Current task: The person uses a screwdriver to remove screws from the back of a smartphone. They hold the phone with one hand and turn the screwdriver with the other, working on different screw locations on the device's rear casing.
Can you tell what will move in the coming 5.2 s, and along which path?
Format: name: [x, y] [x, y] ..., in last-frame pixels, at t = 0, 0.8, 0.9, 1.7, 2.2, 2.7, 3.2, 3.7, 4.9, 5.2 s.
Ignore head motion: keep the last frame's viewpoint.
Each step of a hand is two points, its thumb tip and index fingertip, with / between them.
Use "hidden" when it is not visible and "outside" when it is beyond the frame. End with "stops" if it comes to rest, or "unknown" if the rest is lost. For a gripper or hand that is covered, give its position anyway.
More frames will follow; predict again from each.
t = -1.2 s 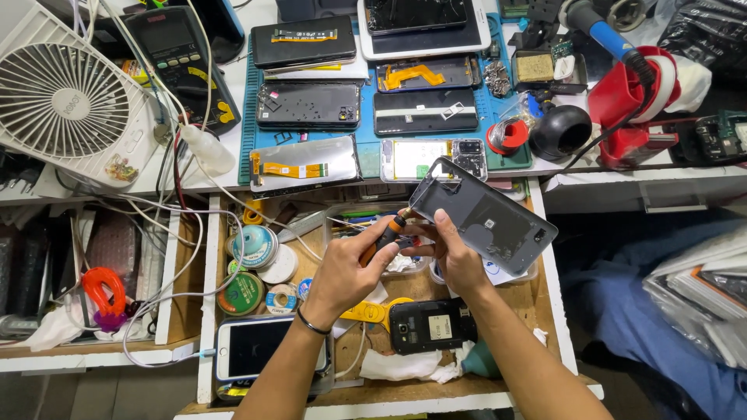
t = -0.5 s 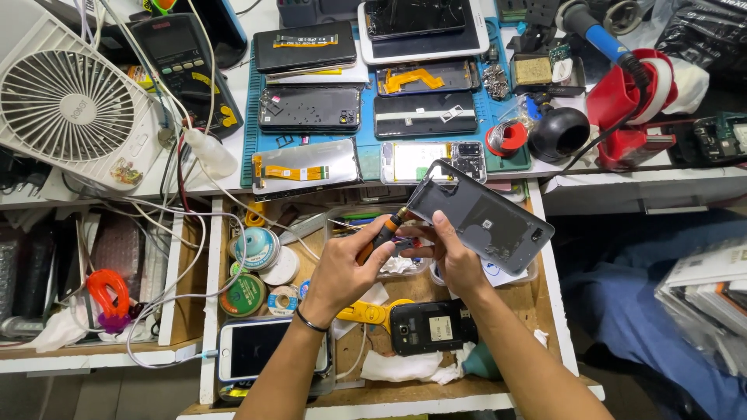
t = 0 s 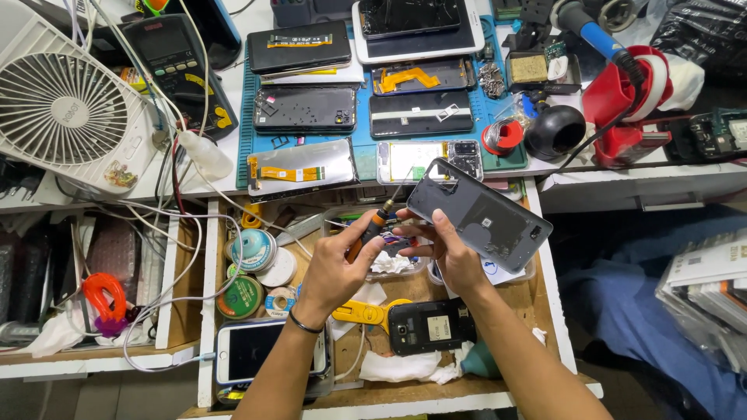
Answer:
dark gray smartphone back cover: [480, 216] [496, 220] [496, 221] [500, 216] [497, 217] [491, 217] [485, 216] [491, 215] [485, 216] [484, 216]
orange and black screwdriver: [375, 224] [392, 235] [392, 236] [385, 229] stops
left hand: [382, 241]/[381, 210] [394, 255]/[395, 232] [392, 254]/[395, 230] [385, 249]/[388, 227] stops
right hand: [438, 214]/[408, 203] [456, 204]/[422, 200] [456, 205]/[421, 202] [462, 203]/[429, 192] [456, 203]/[424, 195] [451, 207]/[419, 201] [446, 209]/[414, 203] [453, 206]/[419, 201] [446, 209]/[414, 203] [444, 209]/[412, 203]

